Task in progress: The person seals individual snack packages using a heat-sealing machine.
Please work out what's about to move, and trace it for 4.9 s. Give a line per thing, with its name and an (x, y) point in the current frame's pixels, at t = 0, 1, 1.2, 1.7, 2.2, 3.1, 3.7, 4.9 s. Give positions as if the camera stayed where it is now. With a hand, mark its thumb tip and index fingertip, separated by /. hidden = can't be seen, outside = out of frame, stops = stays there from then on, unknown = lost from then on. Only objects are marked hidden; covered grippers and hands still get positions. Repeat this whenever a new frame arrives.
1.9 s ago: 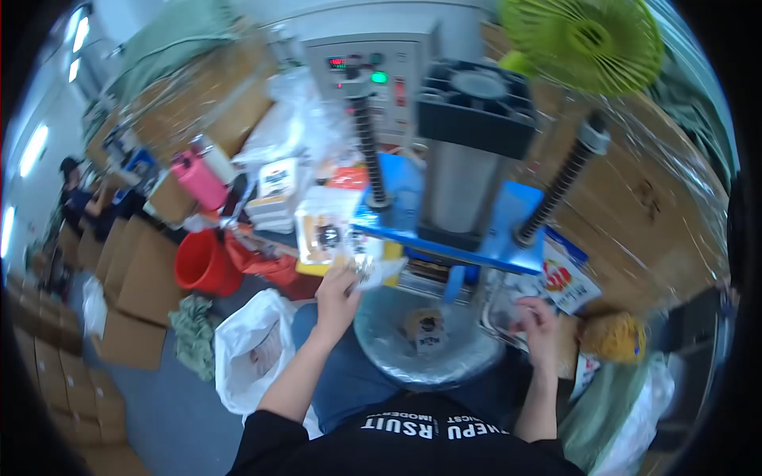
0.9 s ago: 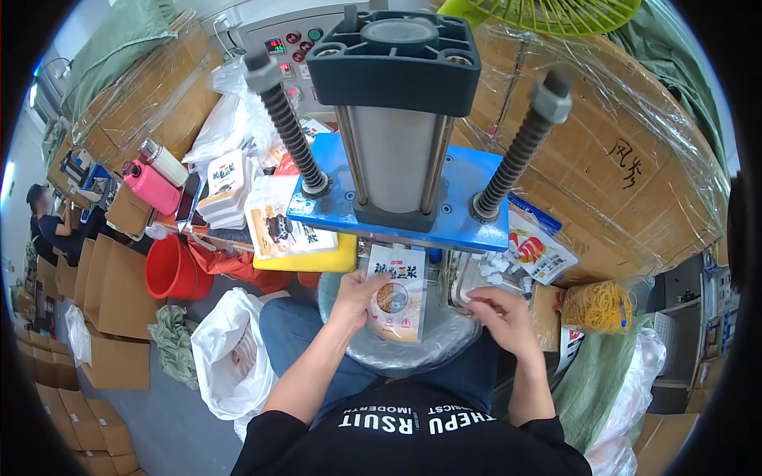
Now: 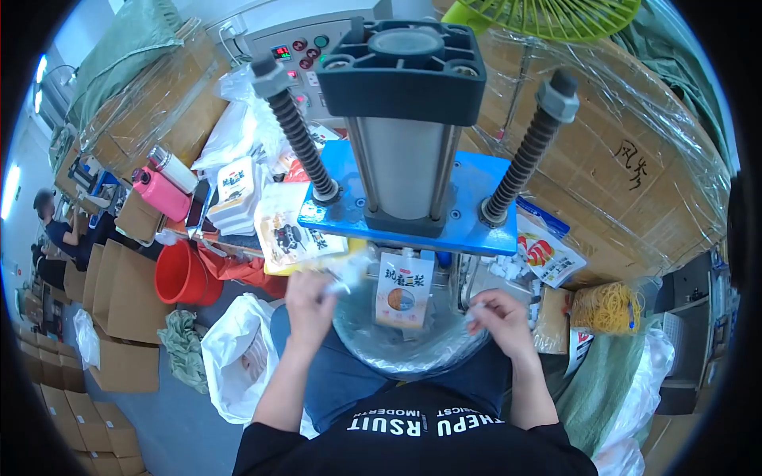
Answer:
printed snack pouch: (342, 269) (442, 332) (420, 324) (417, 310) hidden hidden hidden hidden
printed snack pouch: hidden (308, 241) (308, 241) (337, 262) (415, 345) (405, 297) (403, 297) hidden
printed snack pouch: hidden hidden hidden hidden (306, 239) (306, 239) (319, 257) (405, 298)
white plastic spout: hidden hidden hidden (476, 301) (435, 312) hidden hidden hidden
left hand: (335, 293)/(334, 283) (442, 312)/(446, 310) (404, 313)/(405, 308) (330, 287)/(334, 276) (409, 337)/(410, 337) (394, 282)/(398, 281) (324, 287)/(322, 269) (393, 279)/(396, 276)
right hand: (474, 310)/(474, 299) (465, 304)/(463, 286) (510, 286)/(512, 276) (483, 298)/(482, 286) (442, 313)/(437, 301) (491, 292)/(489, 282) (502, 278)/(500, 265) (507, 292)/(509, 273)

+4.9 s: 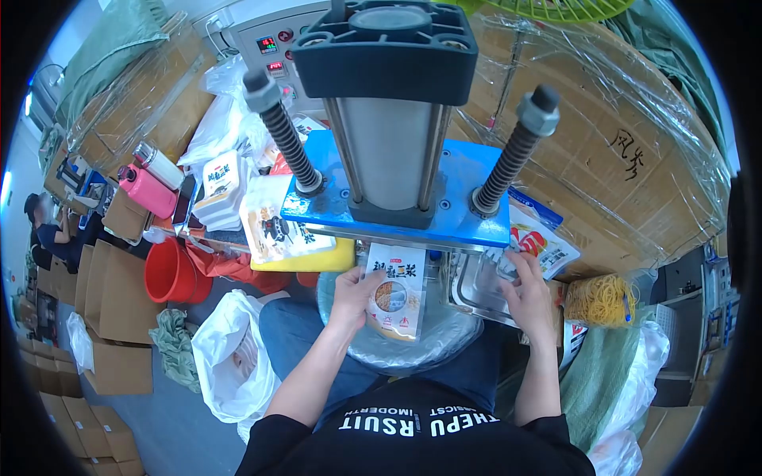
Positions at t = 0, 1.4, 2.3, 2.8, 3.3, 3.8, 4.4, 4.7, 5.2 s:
printed snack pouch: (292, 231) (402, 339) (390, 296) (390, 296) hidden hidden hidden hidden hidden
printed snack pouch: hidden (292, 233) (305, 247) (303, 244) (413, 317) (391, 306) (394, 296) stops
printed snack pouch: hidden hidden hidden hidden (293, 234) (293, 234) (293, 234) (306, 254) (351, 283)
white plastic spout: hidden hidden (498, 275) (487, 271) (436, 298) (399, 249) hidden hidden hidden
white plastic spout: hidden hidden hidden hidden hidden hidden hidden (486, 279) (446, 312)
left hand: (381, 273)/(385, 270) (391, 334)/(394, 333) (310, 278)/(307, 252) (298, 260)/(301, 252) (383, 322)/(380, 312) (382, 290)/(385, 286) (329, 266)/(318, 245) (301, 275)/(301, 260) (339, 297)/(338, 290)
right hand: (499, 284)/(501, 265) (423, 310)/(421, 287) (500, 277)/(504, 268) (487, 276)/(488, 260) (441, 307)/(437, 290) (462, 297)/(458, 280) (491, 283)/(494, 277) (491, 280)/(489, 272) (455, 306)/(448, 295)

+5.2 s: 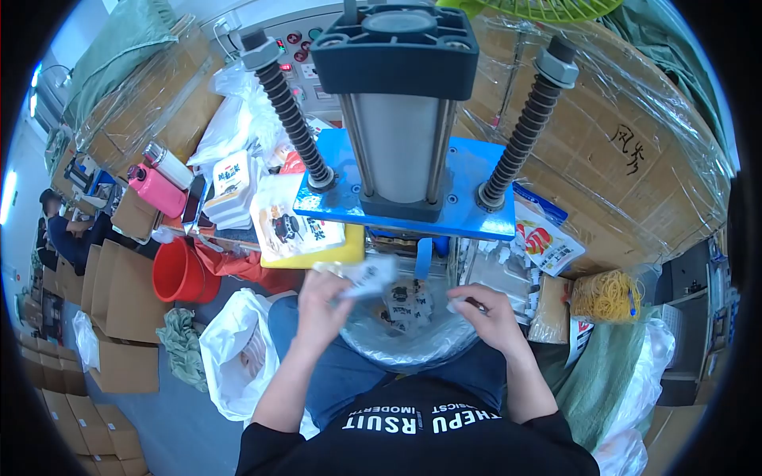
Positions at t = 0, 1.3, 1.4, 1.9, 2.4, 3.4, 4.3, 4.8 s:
printed snack pouch: (361, 277) (400, 292) (400, 285) (410, 278) (410, 278) (410, 278) hidden hidden
printed snack pouch: (301, 231) (301, 231) (301, 231) (300, 234) (371, 284) (415, 336) (411, 301) hidden
printed snack pouch: hidden hidden hidden hidden (304, 230) (304, 230) (319, 245) (408, 319)
white plastic spout: (454, 306) (407, 243) (407, 243) (406, 242) (404, 241) hidden hidden hidden
left hand: (349, 292)/(348, 286) (390, 281)/(393, 278) (390, 274)/(393, 271) (322, 274)/(314, 251) (365, 300)/(361, 293) (407, 330)/(406, 331) (319, 270)/(323, 256) (397, 321)/(398, 311)
right hand: (462, 300)/(455, 290) (486, 285)/(481, 263) (508, 279)/(507, 257) (496, 268)/(496, 257) (460, 298)/(455, 290) (459, 292)/(449, 283) (497, 275)/(494, 268) (437, 300)/(431, 288)

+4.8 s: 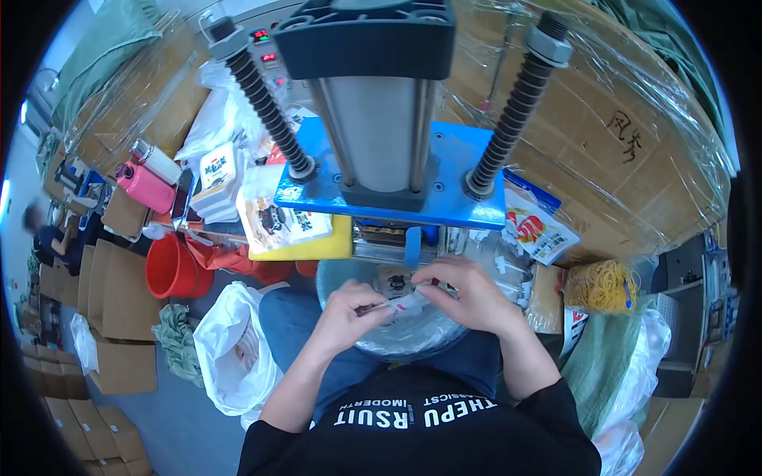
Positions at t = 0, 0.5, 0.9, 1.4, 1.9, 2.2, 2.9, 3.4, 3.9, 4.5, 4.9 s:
printed snack pouch: (396, 311) (390, 275) (385, 280) (384, 274) hidden hidden hidden hidden hidden hidden hidden
printed snack pouch: (288, 221) (288, 221) (288, 221) (287, 224) (405, 321) (390, 286) (390, 276) hidden hidden hidden hidden
printed snack pouch: hidden hidden hidden hidden (284, 223) (284, 223) (297, 240) (388, 298) (388, 289) (386, 274) (386, 274)
printed snack pouch: hidden hidden hidden hidden hidden hidden hidden (286, 220) (286, 220) (286, 220) (327, 251)
white plastic spout: hidden hidden hidden hidden (425, 289) (396, 233) hidden hidden hidden hidden hidden
white plastic spout: hidden hidden hidden hidden hidden hidden hidden (422, 284) (394, 232) hidden hidden
left hand: (386, 313)/(386, 303) (383, 254)/(385, 254) (355, 248)/(341, 237) (304, 258)/(304, 248) (396, 317)/(398, 313) (384, 266)/(388, 263) (309, 274)/(305, 249) (372, 304)/(370, 294) (386, 269)/(388, 266) (314, 258)/(302, 236) (324, 275)/(322, 266)
right hand: (426, 291)/(419, 279) (490, 271)/(486, 256) (499, 263)/(496, 253) (491, 266)/(486, 254) (427, 296)/(418, 278) (463, 268)/(459, 250) (489, 259)/(490, 245) (434, 286)/(429, 275) (458, 273)/(453, 261) (488, 252)/(487, 248) (456, 278)/(451, 270)

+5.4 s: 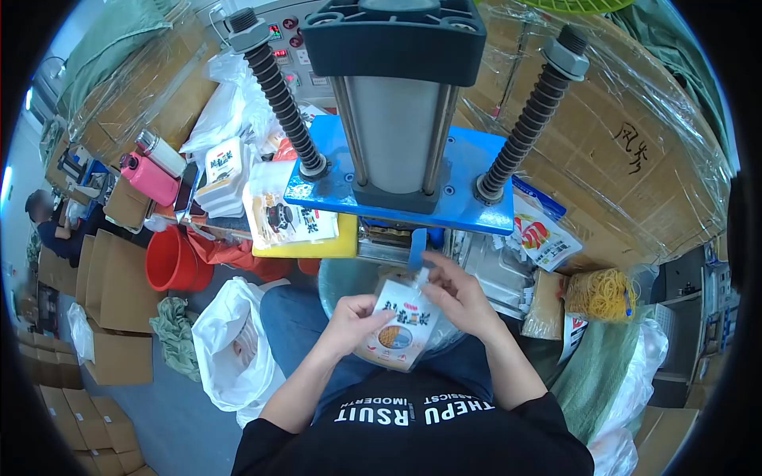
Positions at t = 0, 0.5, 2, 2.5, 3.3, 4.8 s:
printed snack pouch: (400, 325) (394, 278) (401, 293) hidden hidden hidden
printed snack pouch: (294, 220) (294, 220) (323, 238) (403, 314) (395, 279) (400, 284)
printed snack pouch: hidden hidden hidden (292, 219) (292, 219) (412, 327)
left hand: (390, 311)/(393, 310) (379, 261)/(382, 258) (324, 258)/(321, 257) (389, 319)/(390, 311) (385, 261)/(387, 258) (404, 326)/(405, 324)
right hand: (430, 290)/(426, 264) (473, 248)/(473, 231) (486, 280)/(487, 270) (441, 295)/(431, 284) (495, 279)/(495, 264) (438, 303)/(435, 293)

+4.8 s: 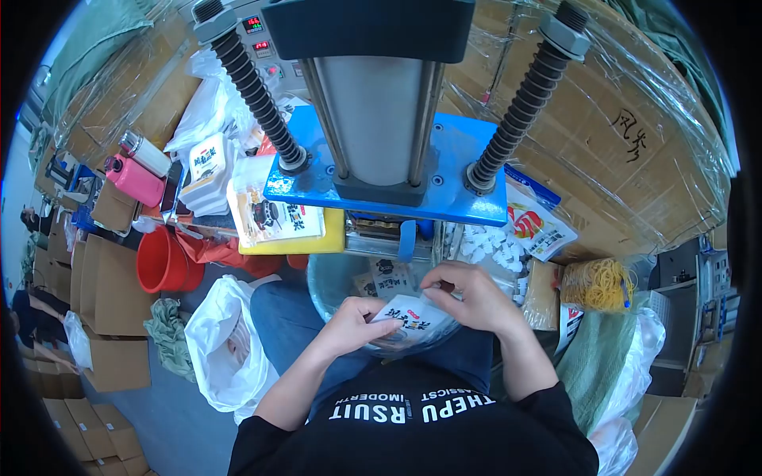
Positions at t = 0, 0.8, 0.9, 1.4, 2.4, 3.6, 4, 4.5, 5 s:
printed snack pouch: (404, 324) (382, 270) (382, 270) (382, 270) hidden hidden hidden hidden hidden
printed snack pouch: (281, 217) (281, 217) (281, 217) (339, 263) (384, 273) hidden hidden hidden hidden
printed snack pouch: hidden hidden hidden (276, 214) (276, 214) (385, 320) (385, 273) stops
printed snack pouch: hidden hidden hidden hidden hidden (276, 213) (276, 213) (297, 236) (384, 303)
white plastic spout: hidden hidden (480, 265) (443, 286) hidden hidden hidden hidden hidden
left hand: (396, 322)/(396, 320) (343, 246)/(336, 231) (306, 246)/(296, 218) (337, 278)/(329, 273) (373, 254)/(377, 252) (382, 305)/(384, 303) (375, 251)/(379, 246) (294, 261)/(296, 244) (370, 307)/(368, 300)
right hand: (430, 298)/(426, 288) (473, 271)/(471, 256) (482, 267)/(479, 252) (444, 287)/(442, 272) (491, 272)/(493, 252) (423, 281)/(419, 261) (478, 266)/(477, 254) (489, 262)/(488, 251) (414, 285)/(408, 269)

